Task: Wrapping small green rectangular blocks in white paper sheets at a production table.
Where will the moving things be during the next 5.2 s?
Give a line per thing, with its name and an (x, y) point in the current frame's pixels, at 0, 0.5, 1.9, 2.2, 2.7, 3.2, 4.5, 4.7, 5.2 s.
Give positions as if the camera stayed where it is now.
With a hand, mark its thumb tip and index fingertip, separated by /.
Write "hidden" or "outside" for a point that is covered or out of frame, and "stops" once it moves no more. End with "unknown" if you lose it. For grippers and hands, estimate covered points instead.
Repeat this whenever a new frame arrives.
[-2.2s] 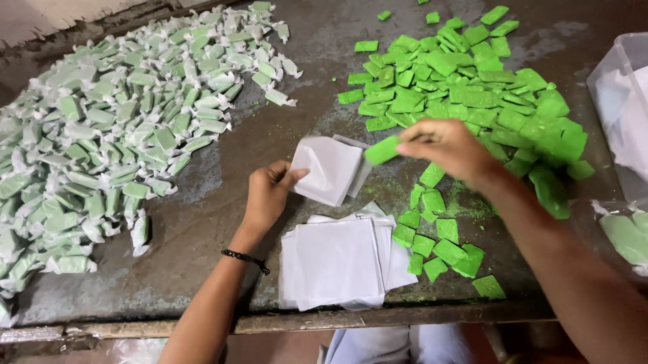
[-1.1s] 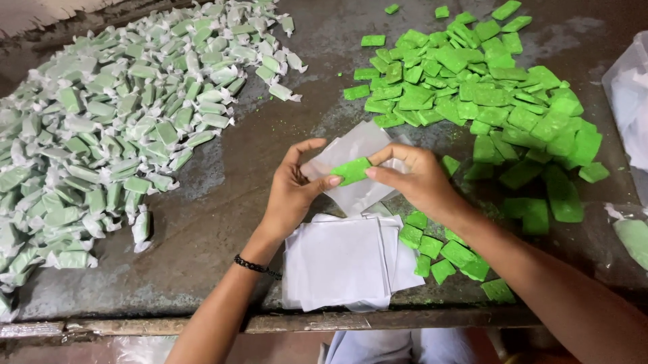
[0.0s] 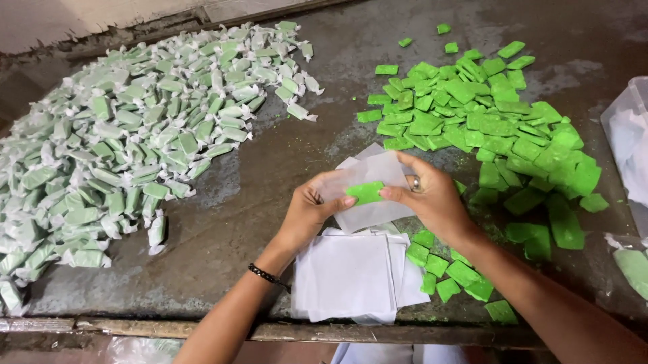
green rectangular block: (364, 192) (367, 198) (363, 190) (367, 201) (376, 205) (379, 199) hidden hidden hidden
green rectangular block: (460, 187) (460, 187) (460, 187) (460, 187) (460, 187) (460, 187) (460, 187) (452, 186) (435, 184)
white wrapping paper sheet: (364, 191) (367, 198) (371, 192) (370, 191) (376, 205) (379, 199) hidden hidden hidden
white wrapping paper sheet: hidden hidden hidden hidden (354, 178) (354, 178) (338, 183) (369, 201) (379, 178)
white wrapping paper sheet: hidden hidden hidden hidden hidden hidden (345, 186) (372, 207) (359, 201)
left hand: (358, 201)/(352, 171) (361, 201)/(354, 183) (358, 204)/(354, 200) (365, 202)/(347, 177) (371, 214)/(371, 204) (368, 207)/(363, 212) (336, 190)/(315, 156) (371, 210)/(353, 173) (351, 186)/(340, 189)
right hand: (384, 192)/(392, 156) (381, 201)/(377, 188) (401, 193)/(397, 184) (375, 217)/(375, 168) (385, 212)/(385, 201) (399, 186)/(404, 185) (423, 173)/(424, 165) (378, 203)/(372, 189) (408, 179)/(408, 181)

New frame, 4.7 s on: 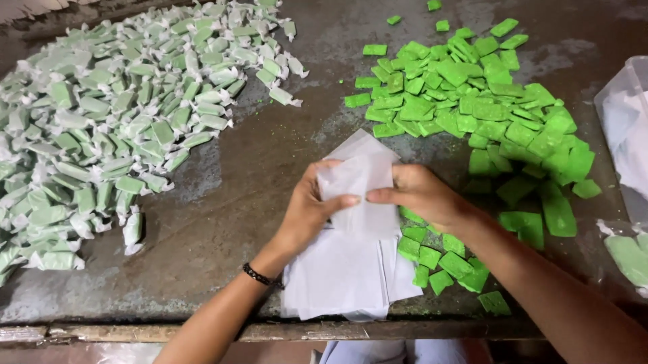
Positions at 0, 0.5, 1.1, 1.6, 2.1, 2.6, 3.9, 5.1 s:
green rectangular block: (443, 174) (426, 173) (409, 171) (359, 185) (363, 189) (364, 186) (363, 189) hidden
white wrapping paper sheet: (357, 192) (367, 167) (322, 160) (357, 183) (366, 187) (364, 191) (362, 191) hidden
white wrapping paper sheet: (360, 198) (347, 192) (355, 201) (355, 201) (355, 201) (355, 201) (355, 201) (357, 189)
left hand: (360, 202)/(340, 162) (337, 176)/(326, 179) (312, 166)/(310, 151) (354, 188)/(351, 188) (348, 186)/(346, 178) (314, 174)/(319, 170) (355, 201)/(356, 192) (340, 195)/(320, 180)
right hand: (366, 194)/(360, 179) (397, 167)/(398, 169) (424, 178)/(413, 170) (370, 194)/(381, 156) (368, 202)/(367, 175) (380, 188)/(375, 174) (383, 188)/(379, 177) (472, 158)/(479, 161)

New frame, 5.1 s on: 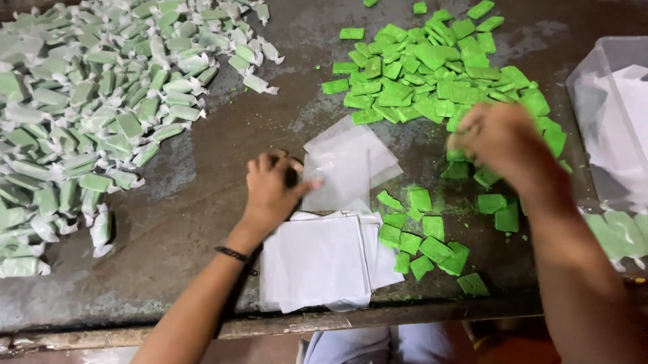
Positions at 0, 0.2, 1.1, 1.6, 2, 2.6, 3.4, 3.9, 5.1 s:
green rectangular block: (456, 169) (438, 169) (360, 157) (341, 177) (349, 166) (343, 171) (348, 166) (338, 175) (341, 178)
white wrapping paper sheet: (337, 177) (323, 169) (322, 164) (344, 180) (351, 171) (346, 177) (349, 169) (343, 174) (342, 177)
left hand: (319, 184)/(299, 169) (307, 170)/(298, 163) (305, 162)/(313, 162) (332, 184)/(328, 174) (316, 170)/(304, 142) (283, 158)/(271, 148) (313, 175)/(288, 130) (331, 178)/(317, 178) (331, 189)/(334, 177)
right hand: (449, 141)/(456, 144) (432, 148)/(434, 147) (374, 166)/(374, 155) (351, 185)/(355, 166) (361, 175)/(368, 165) (357, 181)/(366, 171) (362, 171)/(364, 162) (352, 181)/(346, 170) (356, 183)/(356, 170)

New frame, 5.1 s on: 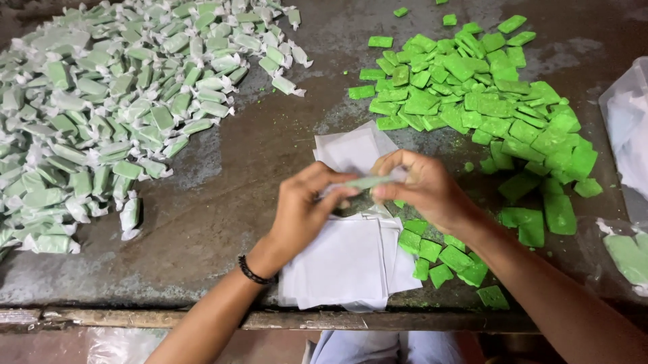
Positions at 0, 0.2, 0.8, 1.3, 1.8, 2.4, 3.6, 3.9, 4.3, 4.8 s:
green rectangular block: (366, 183) (366, 178) (392, 204) hidden hidden hidden hidden hidden hidden hidden
green rectangular block: hidden hidden hidden hidden hidden (377, 169) (368, 180) (368, 179) (368, 187) (365, 188)
white wrapping paper sheet: (366, 183) (366, 178) (392, 204) hidden hidden hidden hidden hidden hidden hidden
white wrapping paper sheet: (349, 150) (349, 150) (349, 150) (349, 150) (324, 132) (358, 163) (362, 158) (363, 166) (366, 175) (366, 178)
left hand: (356, 194)/(360, 181) (353, 196)/(354, 169) (372, 220)/(367, 206) (331, 171)/(311, 165) (312, 164)/(311, 165) (368, 198)/(358, 175) (356, 190)/(343, 165) (357, 187)/(353, 174) (354, 186)/(351, 187) (353, 188)/(350, 180)
right hand: (379, 189)/(379, 176) (392, 168)/(390, 167) (398, 180)/(402, 172) (435, 208)/(452, 209) (483, 198)/(506, 171) (395, 150)/(387, 157) (389, 169)/(386, 158) (385, 182)/(408, 125) (385, 191)/(390, 192) (381, 192)/(384, 188)

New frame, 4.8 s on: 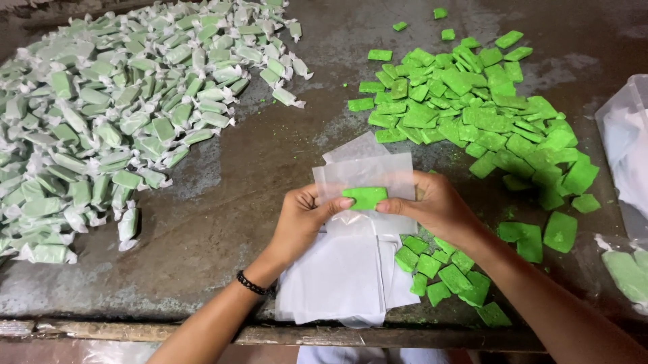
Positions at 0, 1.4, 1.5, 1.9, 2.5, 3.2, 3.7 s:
green rectangular block: (364, 198) (377, 210) (363, 210) (371, 193) (340, 166) hidden hidden
white wrapping paper sheet: (366, 192) (378, 209) (367, 209) (373, 193) (341, 166) hidden hidden
white wrapping paper sheet: (354, 173) (354, 173) (354, 173) (354, 173) (354, 173) (323, 175) (313, 165)
left hand: (353, 198)/(350, 190) (370, 218)/(370, 202) (371, 223)/(371, 199) (359, 212)/(359, 194) (324, 185)/(322, 188) (304, 175)/(295, 167) (299, 163)/(296, 165)
right hand: (380, 203)/(384, 198) (382, 207)/(375, 195) (384, 208)/(376, 195) (393, 187)/(388, 181) (421, 160)/(410, 161) (507, 234)/(503, 207) (509, 241)/(500, 217)

